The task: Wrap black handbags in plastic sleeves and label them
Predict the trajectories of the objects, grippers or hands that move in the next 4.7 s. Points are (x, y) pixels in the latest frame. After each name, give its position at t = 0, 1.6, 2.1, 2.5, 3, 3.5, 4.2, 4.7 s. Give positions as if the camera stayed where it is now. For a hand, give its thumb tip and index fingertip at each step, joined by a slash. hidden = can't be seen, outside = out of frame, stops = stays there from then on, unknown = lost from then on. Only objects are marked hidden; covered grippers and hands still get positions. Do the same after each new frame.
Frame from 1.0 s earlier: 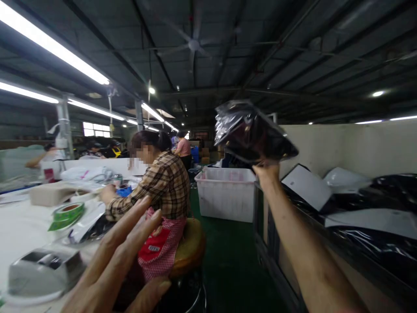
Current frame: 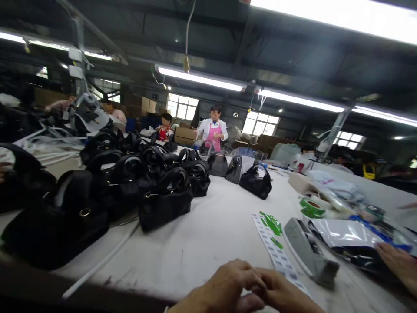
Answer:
black handbag in clear sleeve with white paper: (234, 169) (232, 166) (228, 165) (228, 168) (236, 180) (243, 205) (224, 215) (227, 214)
right hand: (247, 290)/(248, 296) (237, 159)/(241, 151) (235, 158)/(234, 156) (245, 164)/(244, 160) (245, 187)/(240, 181) (242, 179)/(236, 169) (253, 198)/(247, 187) (246, 188)/(245, 189)

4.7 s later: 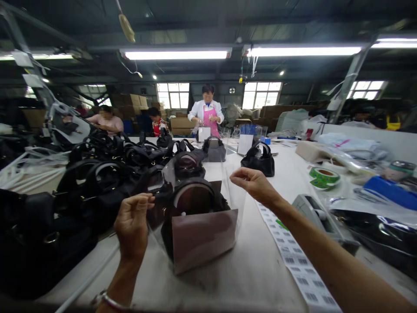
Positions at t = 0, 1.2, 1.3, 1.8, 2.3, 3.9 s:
black handbag in clear sleeve with white paper: (199, 223) (223, 236) (231, 239) (234, 219) (234, 221) (219, 234)
left hand: (145, 197)/(146, 199) (195, 188)/(199, 183) (199, 178)/(200, 174) (203, 190)/(214, 201) (200, 189)/(196, 170) (227, 184)/(225, 183)
right hand: (232, 178)/(233, 179) (295, 196)/(295, 185) (295, 248)/(297, 219) (257, 250)/(271, 224) (292, 192)/(297, 180) (255, 220)/(258, 225)

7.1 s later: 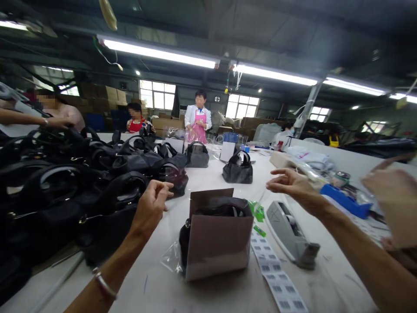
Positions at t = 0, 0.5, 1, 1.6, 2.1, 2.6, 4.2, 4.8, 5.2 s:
black handbag in clear sleeve with white paper: (216, 235) (221, 235) (220, 235) (212, 219) (211, 228) (211, 214) (203, 237) (203, 241) (201, 241)
left hand: (172, 184)/(171, 188) (184, 187)/(178, 186) (182, 185)/(178, 189) (177, 178)/(171, 182) (175, 181)/(174, 182) (183, 174)/(179, 180) (169, 281)/(181, 274) (171, 293)/(182, 291) (175, 309)/(188, 305)
right hand: (269, 184)/(268, 176) (260, 184)/(261, 186) (260, 194)/(256, 195) (253, 189)/(255, 191) (252, 192)/(253, 194) (247, 182)/(249, 186) (243, 243)/(248, 255) (246, 220)/(237, 215) (183, 242)/(185, 213)

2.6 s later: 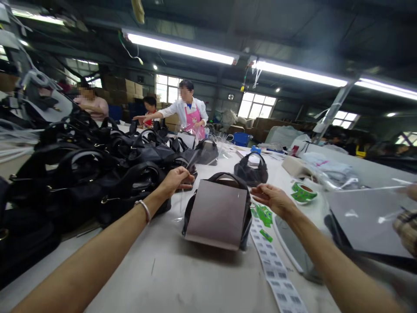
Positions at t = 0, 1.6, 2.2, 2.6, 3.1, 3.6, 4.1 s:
black handbag in clear sleeve with white paper: (218, 211) (209, 232) stops
left hand: (195, 169)/(190, 174) (175, 267)/(186, 263) (176, 278)/(186, 278) (180, 293)/(192, 292) (177, 295)/(191, 290) (172, 308)/(189, 299) outside/(200, 299)
right hand: (257, 184)/(260, 188) (249, 244)/(253, 256) (254, 221)/(245, 215) (190, 234)/(193, 207) (208, 234)/(205, 219) (264, 235)/(264, 232) (261, 238)/(262, 232)

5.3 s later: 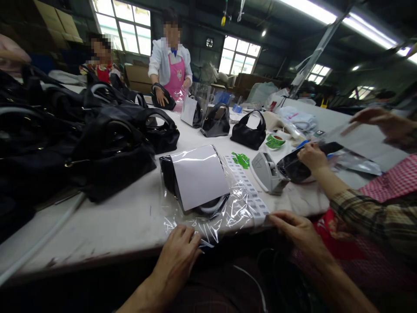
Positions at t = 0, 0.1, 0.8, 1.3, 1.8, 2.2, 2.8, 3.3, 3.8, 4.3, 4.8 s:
small green tag: hidden hidden (222, 266) (183, 247) (182, 276) (202, 227) (196, 188) (194, 169) stops
left hand: (194, 248)/(201, 242) (195, 244)/(199, 246) (187, 239)/(189, 245) (179, 236)/(185, 234) (178, 234)/(183, 234) (181, 252)/(187, 249) (190, 274)/(194, 270) (174, 201)/(182, 195) (191, 171)/(200, 162) (197, 183)/(202, 164) (198, 184)/(201, 166)
right hand: (270, 219)/(269, 218) (265, 229)/(262, 227) (224, 271)/(228, 269) (192, 256)/(188, 258) (195, 269)/(182, 277) (206, 228)/(203, 224) (196, 188)/(203, 191) (194, 170)/(199, 172) (197, 167)/(198, 168) (221, 193)/(224, 190) (216, 197)/(212, 179)

